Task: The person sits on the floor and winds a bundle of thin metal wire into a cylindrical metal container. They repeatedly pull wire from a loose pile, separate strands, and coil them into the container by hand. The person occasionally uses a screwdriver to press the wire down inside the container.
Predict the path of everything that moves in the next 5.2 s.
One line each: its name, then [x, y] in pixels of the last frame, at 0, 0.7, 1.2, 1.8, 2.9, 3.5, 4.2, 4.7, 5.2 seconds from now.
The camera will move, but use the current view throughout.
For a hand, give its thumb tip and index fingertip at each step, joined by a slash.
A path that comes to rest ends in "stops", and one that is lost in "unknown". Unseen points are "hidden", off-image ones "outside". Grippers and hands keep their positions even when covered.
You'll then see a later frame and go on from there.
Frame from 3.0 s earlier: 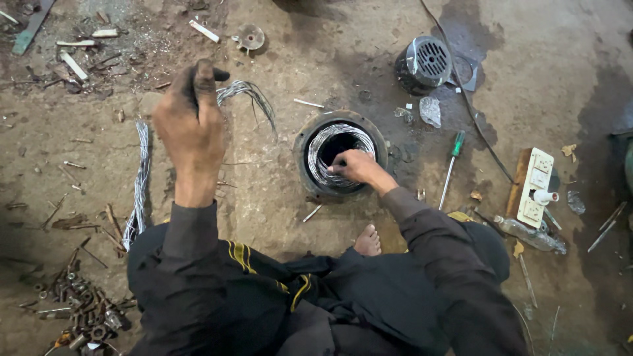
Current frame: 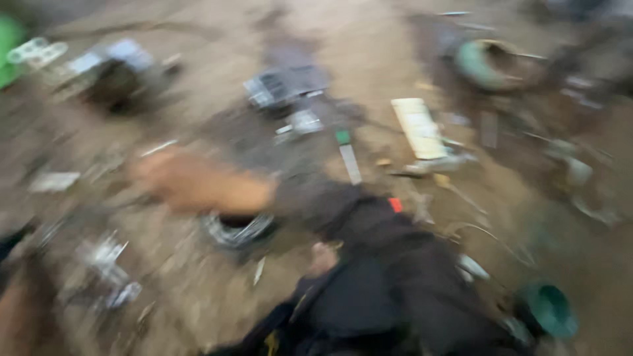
bundle of thin silver wire strands: hidden [49, 236] [56, 237] [76, 217] [75, 229] [96, 232] [105, 232] [122, 234] [88, 217]
left hand: [23, 249]/[1, 232] [50, 237]/[36, 227] [54, 238]/[42, 227] [81, 224]/[68, 220] [82, 224]/[69, 214] [102, 237]/[77, 243] [118, 238]/[103, 251] [102, 216]/[129, 235] [92, 223]/[93, 246]
right hand: [158, 221]/[131, 195] [248, 223]/[244, 217] [243, 219]/[242, 213] [241, 183]/[243, 176] [252, 207]/[246, 196] [254, 218]/[252, 213] [230, 243]/[213, 236] [133, 241]/[118, 223] [262, 222]/[253, 214]

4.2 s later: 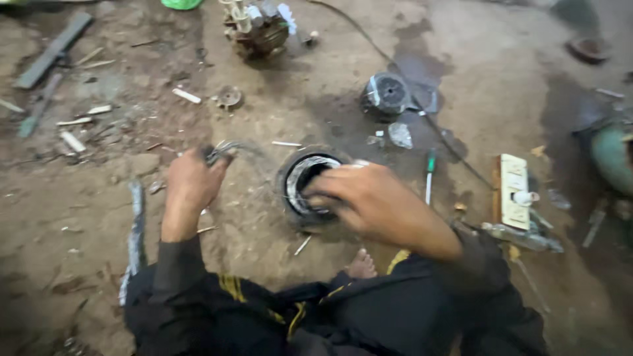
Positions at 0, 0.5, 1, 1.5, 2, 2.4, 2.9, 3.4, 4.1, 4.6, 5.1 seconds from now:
bundle of thin silver wire strands: [224, 150] [238, 158] [222, 132] [212, 140] [211, 142] [204, 143] [207, 145] [213, 135] [246, 142] [230, 138] [232, 145]
left hand: [231, 159]/[214, 163] [233, 137]/[237, 161] [224, 138]/[212, 156] [220, 141]/[199, 145] [223, 132]/[205, 137] [219, 135]/[199, 142] [221, 135]/[206, 142] [228, 139]/[211, 143] [239, 119]/[257, 143] [247, 142]/[229, 141] [248, 149]/[228, 153]
right hand: [327, 206]/[317, 192] [246, 167]/[242, 148] [328, 206]/[323, 195] [323, 191]/[324, 185] [319, 190]/[324, 185] [316, 200]/[319, 195] [310, 179]/[314, 176] [331, 164]/[333, 158] [255, 151]/[253, 128] [330, 193]/[330, 179] [326, 200]/[319, 195]

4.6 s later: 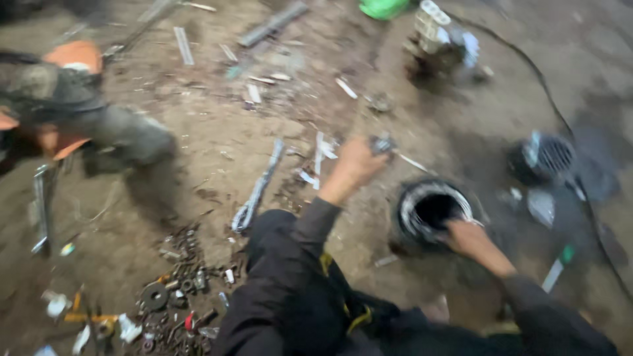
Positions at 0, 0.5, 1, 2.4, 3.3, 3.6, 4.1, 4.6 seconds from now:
bundle of thin silver wire strands: [381, 145] [383, 153] [391, 155] [397, 148] [392, 147] [410, 142] [400, 137] [410, 165]
left hand: [395, 155]/[378, 148] [396, 162]/[375, 158] [399, 160]/[380, 162] [409, 148]/[392, 148] [394, 137]/[387, 152] [418, 149]/[404, 158] [398, 130]/[378, 156] [410, 143]/[387, 163]
right hand: [437, 235]/[442, 222] [431, 240]/[426, 232] [432, 227]/[434, 223] [532, 221]/[526, 219] [403, 161]/[407, 145] [449, 172]/[446, 168] [453, 160]/[452, 161] [408, 174]/[425, 150]

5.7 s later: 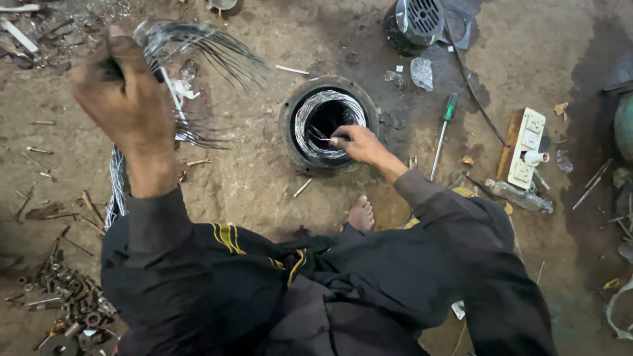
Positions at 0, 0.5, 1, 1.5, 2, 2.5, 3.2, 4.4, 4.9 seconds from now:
bundle of thin silver wire strands: [163, 40] [169, 32] [178, 34] [190, 26] [214, 43] [223, 82] [279, 93] outside outside
left hand: [116, 41]/[144, 81] [122, 34]/[152, 78] [134, 23]/[164, 60] [152, 15]/[169, 47] [195, 29]/[201, 52] [208, 42]/[241, 76] [284, 110]/[274, 105] [314, 101]/[304, 123] [290, 76]/[288, 98]
right hand: [333, 141]/[334, 137] [330, 141]/[333, 137] [337, 137]/[336, 134] [349, 129]/[350, 125] [349, 125]/[353, 105] [231, 83]/[230, 45] [293, 115]/[293, 94] [438, 35]/[414, 54] [385, 71]/[364, 94]

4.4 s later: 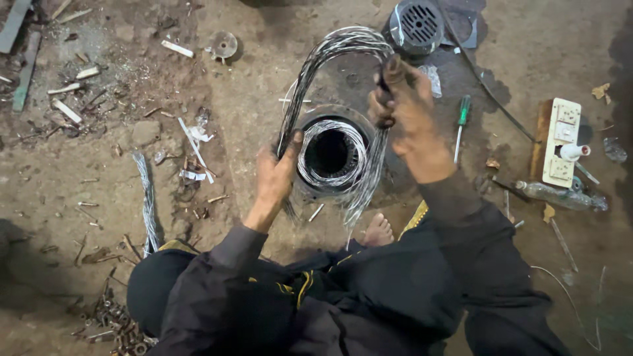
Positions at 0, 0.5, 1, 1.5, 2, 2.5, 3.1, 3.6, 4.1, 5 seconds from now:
bundle of thin silver wire strands: [346, 40] outside [275, 82] [289, 166] [283, 169] [295, 160] [304, 168] [304, 162] [309, 149] [333, 119]
left hand: [301, 137]/[297, 157] [273, 122]/[276, 138] [263, 127]/[258, 103] [283, 187]/[281, 162] [284, 195]/[270, 167] [275, 154]/[278, 150] [297, 163]/[296, 153] [309, 153]/[302, 151] [293, 138]/[296, 147] [338, 174]/[332, 147]
right hand: [396, 69]/[383, 84] [359, 104]/[345, 125] [341, 133]/[337, 136] [301, 178]/[299, 147] [293, 198]/[292, 165] [308, 171]/[305, 162] [308, 145]/[317, 158] [325, 133]/[325, 154] [328, 128]/[324, 153] [379, 96]/[364, 115]

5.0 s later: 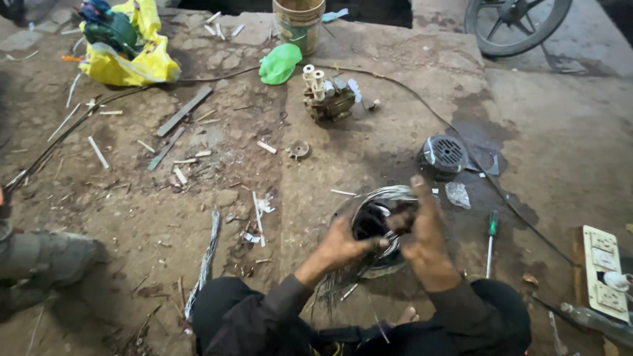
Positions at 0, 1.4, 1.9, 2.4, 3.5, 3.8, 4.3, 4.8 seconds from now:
bundle of thin silver wire strands: [381, 196] [404, 238] [399, 239] [397, 254] [399, 223] [389, 252] [398, 219] [408, 231]
left hand: [381, 237]/[377, 218] [396, 264]/[388, 267] [378, 247]/[365, 234] [389, 292]/[393, 273] [366, 233]/[357, 230] [359, 215]/[354, 218] [349, 210]/[348, 206] [344, 216]/[340, 217]
right hand: [416, 182]/[404, 195] [427, 214]/[426, 204] [447, 246]/[440, 233] [429, 225]/[424, 215] [457, 210]/[453, 201] [434, 293]/[449, 292] [463, 244]/[464, 225] [470, 264]/[469, 252]

